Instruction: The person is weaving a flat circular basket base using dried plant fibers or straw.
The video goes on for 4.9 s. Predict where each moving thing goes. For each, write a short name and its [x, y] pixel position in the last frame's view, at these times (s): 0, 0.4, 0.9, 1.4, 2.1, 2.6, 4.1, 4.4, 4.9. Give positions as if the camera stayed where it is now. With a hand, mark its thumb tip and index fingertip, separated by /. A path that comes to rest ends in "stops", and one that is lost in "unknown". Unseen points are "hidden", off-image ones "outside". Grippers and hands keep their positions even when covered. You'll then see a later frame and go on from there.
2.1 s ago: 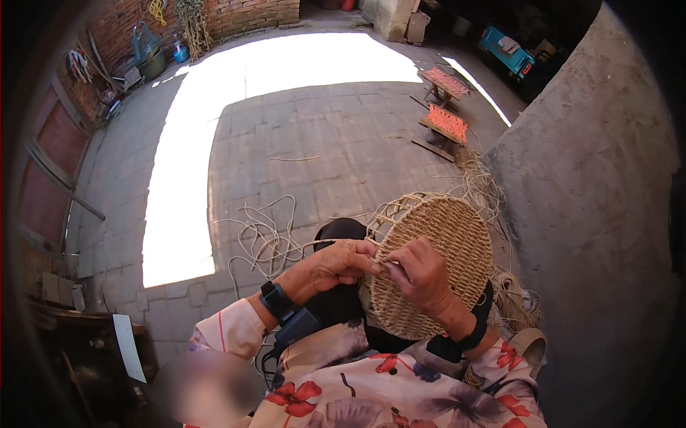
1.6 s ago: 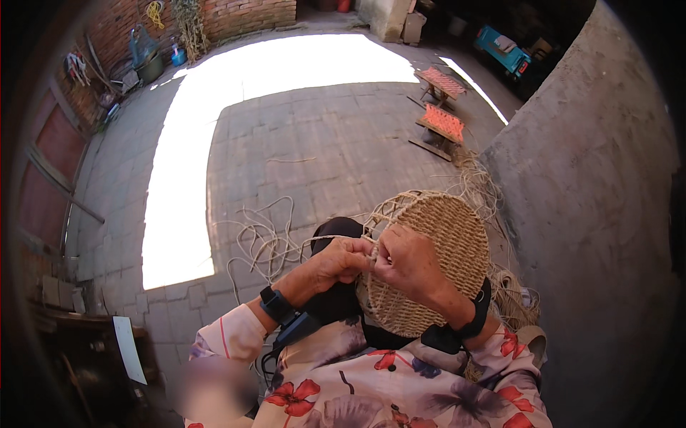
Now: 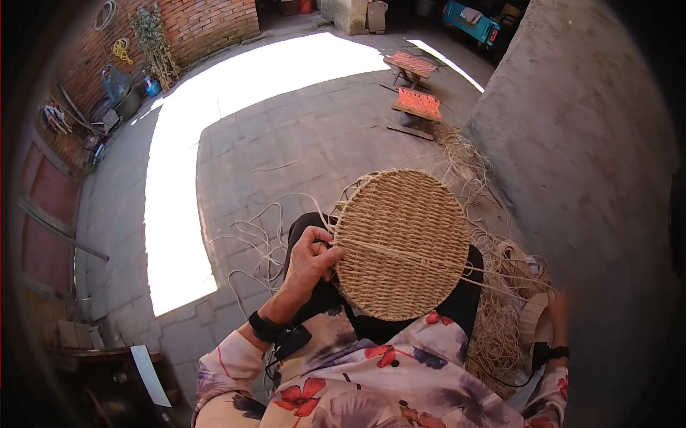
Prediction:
round woven straw basket: [401, 244] [389, 246] [392, 244] [392, 244] [395, 244] [389, 244] stops
long straw weaving cord: [429, 263] [369, 255] [375, 306] [379, 299] [402, 271] [378, 255] [363, 248] [364, 250] [365, 255]
left hand: [337, 252]/[324, 244] [333, 255]/[320, 248] [371, 286]/[379, 296] [396, 342]/[394, 343] [382, 329]/[377, 325] [349, 260]/[356, 247] [354, 259]/[355, 248] [349, 261]/[352, 248] [354, 280]/[351, 253]
right hand: [540, 284]/[542, 291] [420, 258]/[423, 253] [395, 319]/[393, 313] [379, 279]/[366, 279] [386, 252]/[386, 249] [383, 257]/[386, 258] [366, 250]/[374, 246] [366, 251]/[373, 248] [376, 261]/[382, 257]

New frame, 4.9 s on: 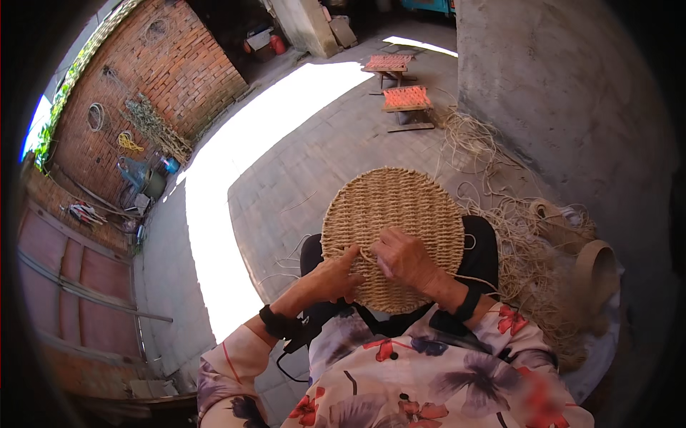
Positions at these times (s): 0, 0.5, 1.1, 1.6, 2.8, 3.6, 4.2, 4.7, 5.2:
long straw weaving cord: [367, 255] [365, 254] [361, 255] [357, 253] [384, 247] [372, 251] [390, 244] [390, 242] [384, 245]
left hand: [361, 280]/[358, 256] [368, 280]/[355, 250] [369, 260]/[364, 255] [363, 261]/[359, 253] [372, 248]/[368, 251] [357, 252]/[356, 252] [381, 250]/[384, 242] [382, 265]/[390, 226] [387, 267]/[383, 230]
right hand: [378, 258]/[381, 252] [376, 256]/[379, 252] [372, 254]/[376, 250] [365, 253]/[366, 250] [397, 247]/[401, 242] [391, 252]/[389, 250] [404, 253]/[403, 248] [402, 252]/[400, 247] [395, 252]/[394, 247]

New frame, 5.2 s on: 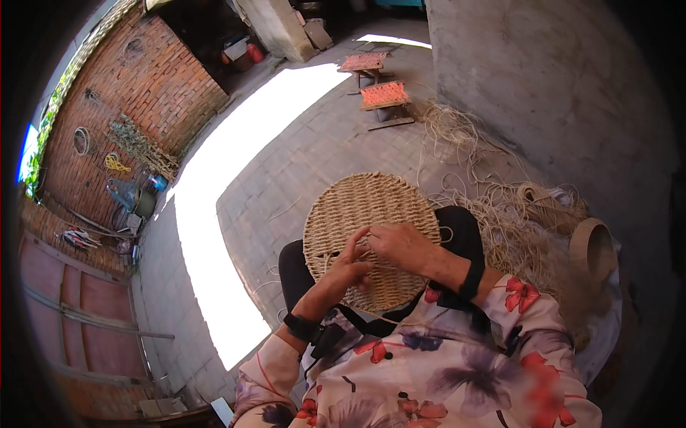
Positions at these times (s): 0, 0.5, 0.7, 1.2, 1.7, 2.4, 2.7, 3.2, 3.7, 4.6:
long straw weaving cord: [367, 245] [371, 240] [367, 232] [405, 242] [401, 239] [383, 245] [400, 243] [401, 244] [396, 244] [401, 250]
left hand: [371, 267]/[365, 230] [349, 232]/[346, 216] [358, 229]/[360, 222] [396, 246]/[394, 238] [391, 242]/[390, 243] [377, 245]/[372, 245] [385, 248]/[384, 247] [390, 251]/[390, 249] [391, 251]/[394, 230] [400, 251]/[392, 224]
right hand: [379, 252]/[378, 246] [382, 250]/[380, 245] [380, 250]/[377, 243] [414, 241]/[417, 237] [413, 239]/[417, 233] [395, 247]/[394, 243] [421, 245]/[414, 239] [412, 251]/[414, 249] stops

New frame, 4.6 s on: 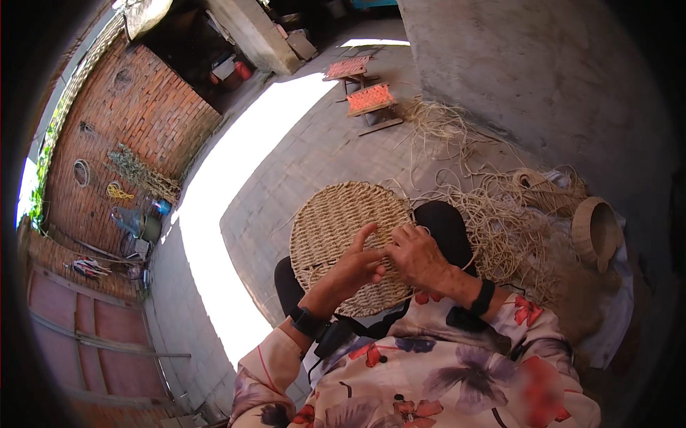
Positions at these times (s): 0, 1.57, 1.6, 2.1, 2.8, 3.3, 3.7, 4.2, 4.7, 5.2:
long straw weaving cord: [386, 255] [401, 249] [402, 249] [418, 238] [396, 249] [396, 250] [416, 276] stops
left hand: [383, 256]/[376, 230] [355, 224]/[361, 221] [358, 223]/[363, 220] [412, 244]/[410, 243] [381, 251]/[379, 251] [382, 251]/[379, 252] [390, 251]/[385, 249] stops
right hand: [396, 259]/[396, 254] [403, 242]/[410, 234] [404, 246]/[411, 237] [431, 233]/[433, 227] [416, 246]/[414, 244] [415, 251]/[411, 248] [429, 221]/[428, 211] [418, 219]/[425, 207] [412, 225]/[418, 204] [416, 218]/[417, 218]

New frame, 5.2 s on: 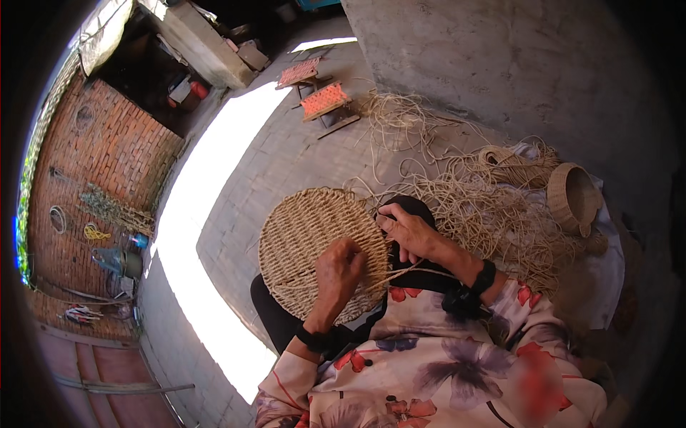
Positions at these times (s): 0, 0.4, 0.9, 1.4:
long straw weaving cord: [391, 274] [391, 273] [390, 235] [391, 245]
left hand: [360, 255]/[356, 255] [361, 254]/[355, 254] [383, 244]/[382, 240] [388, 237]/[385, 232]
right hand: [378, 217]/[381, 215] [394, 204]/[387, 210] [391, 208]/[386, 215] [387, 238]/[390, 233]

